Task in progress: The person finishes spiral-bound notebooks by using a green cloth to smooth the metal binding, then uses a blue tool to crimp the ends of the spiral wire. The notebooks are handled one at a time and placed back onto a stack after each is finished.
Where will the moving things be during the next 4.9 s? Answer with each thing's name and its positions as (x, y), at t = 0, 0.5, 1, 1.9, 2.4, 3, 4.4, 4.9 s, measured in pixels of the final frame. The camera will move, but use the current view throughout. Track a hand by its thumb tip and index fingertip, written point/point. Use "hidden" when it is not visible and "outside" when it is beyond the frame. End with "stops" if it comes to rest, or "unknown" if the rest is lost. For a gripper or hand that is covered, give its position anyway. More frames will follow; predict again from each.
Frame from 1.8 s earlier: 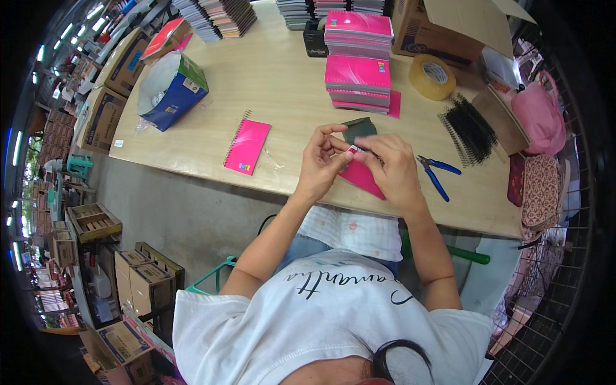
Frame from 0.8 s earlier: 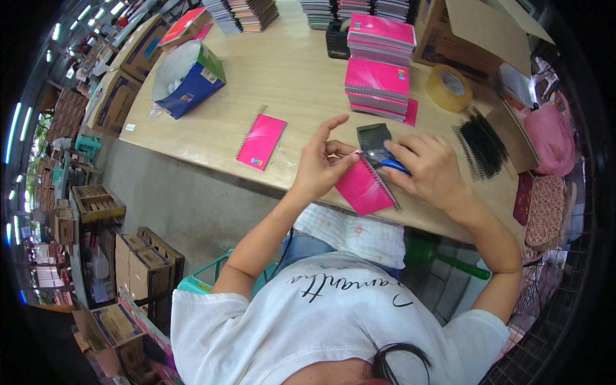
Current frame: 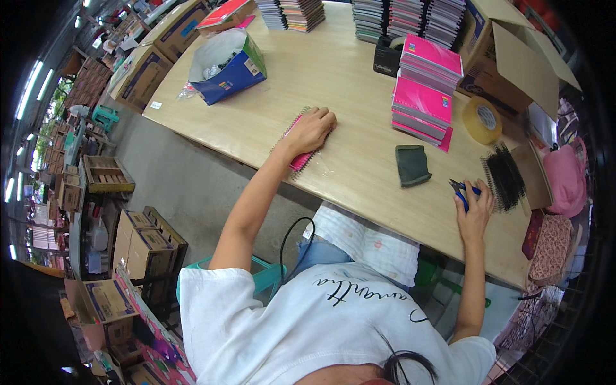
blue-handled pliers: (462, 192) (478, 192) stops
dark green cloth: (413, 166) (413, 166) (413, 166) (413, 166) (413, 166) (413, 166) (439, 182) (420, 186)
pink notebook: (423, 100) (421, 104) (426, 106) (386, 176) (386, 175) (387, 178) (389, 183) (398, 190)
black spiral wire coil: hidden hidden hidden (432, 184) (434, 190) (437, 188) (430, 217) (429, 212)
left hand: (330, 129)/(333, 125) (437, 113)/(454, 119) (454, 108)/(464, 106) (385, 175)/(376, 165) (384, 173)/(377, 163) (391, 178)/(377, 163) (395, 189)/(380, 167) (402, 193)/(388, 169)
right hand: (459, 199)/(469, 181) (442, 178)/(449, 164) (490, 178)/(495, 175) (427, 183)/(425, 174) (427, 191)/(425, 181) (423, 193)/(423, 186) (430, 187)/(420, 185) (421, 183)/(416, 180)

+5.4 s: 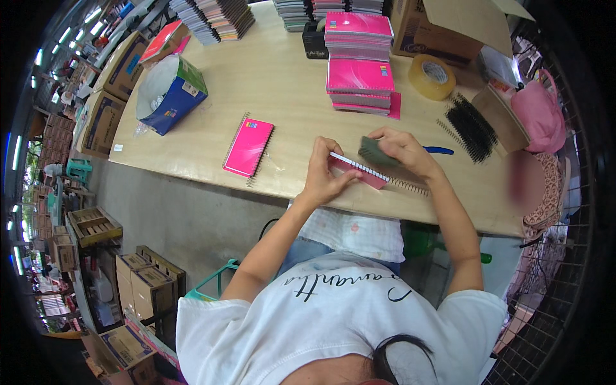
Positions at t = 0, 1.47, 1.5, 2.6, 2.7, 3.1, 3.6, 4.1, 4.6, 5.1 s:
blue-handled pliers: (434, 151) (434, 151) (434, 151) (373, 157) (375, 153) (383, 158) (364, 165) (406, 162) (379, 157) (404, 159)
dark green cloth: (376, 151) (357, 142) (360, 138) (351, 140) stops
pink notebook: (358, 171) (362, 170) (361, 169) (356, 181) (358, 182) (360, 186) (353, 193) (244, 144) (245, 147) (247, 150)
black spiral wire coil: (390, 180) (371, 166) (371, 164) (362, 160) (363, 162) (372, 173) (369, 179) (234, 131) (233, 139) hidden
left hand: (361, 174)/(339, 152) (340, 160)/(329, 140) (339, 160)/(328, 139) (348, 159)/(330, 126) (350, 160)/(332, 125) (344, 162)/(324, 122) (340, 163)/(320, 125) (224, 151)/(219, 142) (236, 150)/(225, 141) (382, 88)/(395, 91)
right hand: (377, 151)/(365, 150) (359, 147)/(357, 136) (362, 146)/(361, 132) (357, 159)/(365, 133) (359, 160)/(365, 134) (381, 159)/(379, 131) (377, 165)/(368, 142) (407, 170)/(417, 149) (390, 163)/(400, 139) (457, 140)/(460, 136)

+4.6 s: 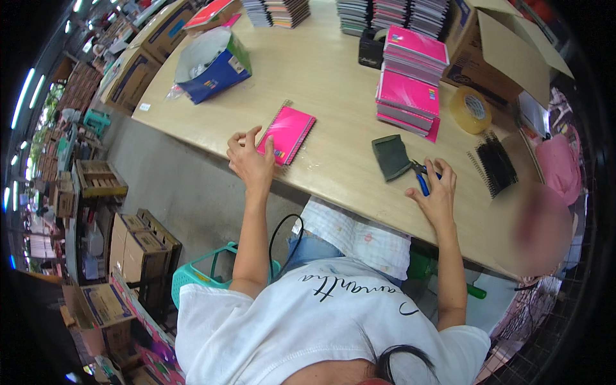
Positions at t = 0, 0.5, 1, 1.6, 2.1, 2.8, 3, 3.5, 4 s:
blue-handled pliers: (423, 175) (448, 182) stops
pink notebook: (408, 93) (409, 99) (369, 158) (367, 172) (366, 173) (365, 175) (366, 174) (365, 174) (358, 175)
black spiral wire coil: hidden hidden (466, 174) (415, 177) (412, 183) (413, 183) (427, 175) (411, 182) (408, 192)
left hand: (273, 135)/(264, 124) (427, 109)/(438, 115) (334, 141)/(364, 119) (358, 169)/(356, 162) (361, 168)/(356, 161) (375, 177)/(355, 163) (373, 174)/(355, 162) (372, 174)/(354, 163) (366, 180)/(348, 165)
right hand: (418, 183)/(432, 162) (482, 174)/(486, 171) (461, 176)/(459, 165) (406, 179)/(404, 169) (402, 186)/(400, 174) (404, 187)/(403, 180) (407, 185)/(406, 178) (402, 186)/(404, 181) (399, 164)/(385, 144)

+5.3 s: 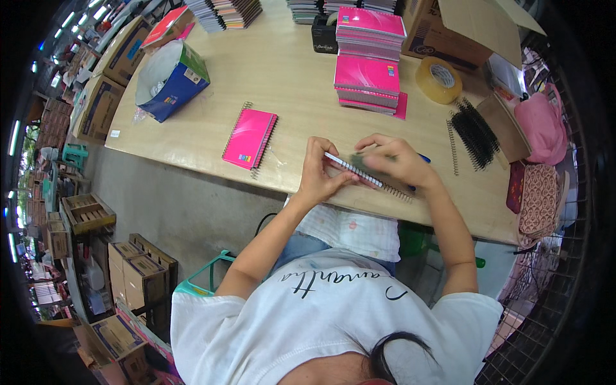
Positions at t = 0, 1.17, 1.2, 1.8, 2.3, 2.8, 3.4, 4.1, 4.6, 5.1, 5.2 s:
blue-handled pliers: (422, 160) (422, 160) (422, 160) (372, 151) (387, 149) (394, 152) (398, 140) stops
dark green cloth: (371, 165) (354, 136) (356, 135) (350, 129) stops
pink notebook: (351, 170) (353, 168) (353, 167) (354, 179) (317, 175) (255, 142) (251, 138) stops
pink notebook: (368, 74) (368, 74) (368, 74) (368, 74) (368, 74) (368, 74) (371, 82) (331, 159) stops
black spiral wire coil: (377, 183) (360, 162) (360, 162) (367, 165) (325, 170) (266, 147) hidden hidden hidden hidden hidden
black spiral wire coil: (452, 147) (452, 147) (452, 147) (452, 147) (452, 147) (452, 147) (452, 136) (398, 157) (384, 154) (381, 163) (380, 163)
left hand: (359, 177)/(335, 151) (328, 155)/(315, 126) (327, 155)/(313, 124) (337, 157)/(320, 116) (290, 136)/(298, 130) (279, 112)/(280, 112) (390, 91)/(402, 94) (311, 155)/(318, 141) (329, 158)/(318, 151) stops
right hand: (370, 156)/(364, 156) (355, 140)/(354, 126) (363, 140)/(364, 120) (382, 156)/(380, 130) (387, 156)/(394, 137) (402, 161)/(408, 141) (449, 140)/(455, 138) (396, 156)/(392, 147) (380, 161)/(377, 153) (374, 164)/(371, 159) (374, 164)/(371, 159)

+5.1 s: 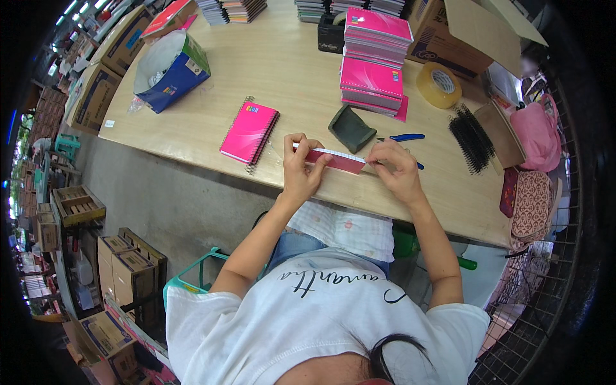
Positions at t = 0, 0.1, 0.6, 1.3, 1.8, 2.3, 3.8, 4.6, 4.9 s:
blue-handled pliers: (400, 141) (400, 141) (400, 141) (400, 141) (400, 141) (400, 141) (400, 141) (364, 140) (360, 156)
dark green cloth: (352, 129) (352, 129) (352, 129) (352, 129) (358, 113) (366, 161) (365, 136) (362, 144) (362, 144)
pink notebook: (334, 160) (333, 160) (335, 162) (345, 155) (346, 164) (344, 162) (353, 167) (345, 174) (345, 173)
black spiral wire coil: (383, 163) (382, 163) (383, 166) hidden hidden hidden (359, 162) (359, 164) (354, 155)
left hand: (331, 155)/(319, 149) (331, 155)/(319, 149) (337, 161)/(319, 149) (351, 157)/(332, 143) (350, 171)/(331, 155) (354, 168)/(331, 147) (329, 155)/(315, 127) (330, 149)/(304, 109) (334, 150)/(307, 108)
right hand: (374, 164)/(372, 159) (374, 164)/(372, 159) (370, 167)/(373, 157) (371, 153)/(374, 142) (346, 116)/(370, 108) (386, 160)/(368, 140) (374, 147)/(373, 126) (367, 148)/(361, 126) (364, 169)/(362, 149)

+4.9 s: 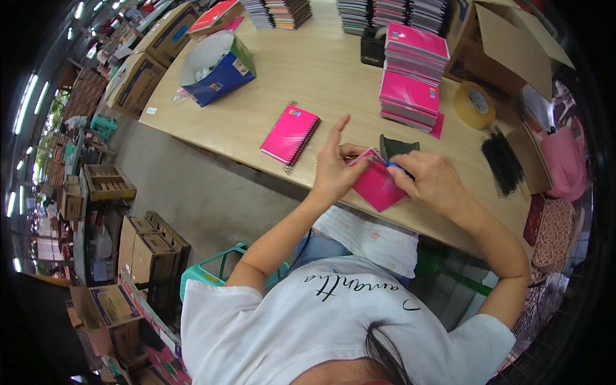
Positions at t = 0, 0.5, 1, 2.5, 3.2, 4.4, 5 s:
blue-handled pliers: (393, 167) (412, 142) (443, 157) (412, 163) stops
pink notebook: (378, 183) (376, 187) (314, 122) (293, 134) stops
pink notebook: (410, 93) (410, 93) (410, 93) (424, 102) (376, 170) (373, 176) (370, 175)
black spiral wire coil: (388, 165) (390, 177) (300, 105) hidden hidden hidden hidden
black spiral wire coil: hidden hidden hidden hidden (440, 182) (429, 179) (427, 185)
left hand: (370, 159)/(348, 116) (365, 160)/(345, 119) (291, 132)/(283, 114) (446, 95)/(457, 92) (366, 169)/(370, 156) (373, 171)/(362, 162) (378, 176)/(358, 163)
right hand: (396, 180)/(396, 161) (405, 155)/(397, 142) (433, 163)/(438, 149) (487, 161)/(494, 154) (438, 183)/(435, 172) (412, 185)/(412, 177) (411, 187)/(408, 176)

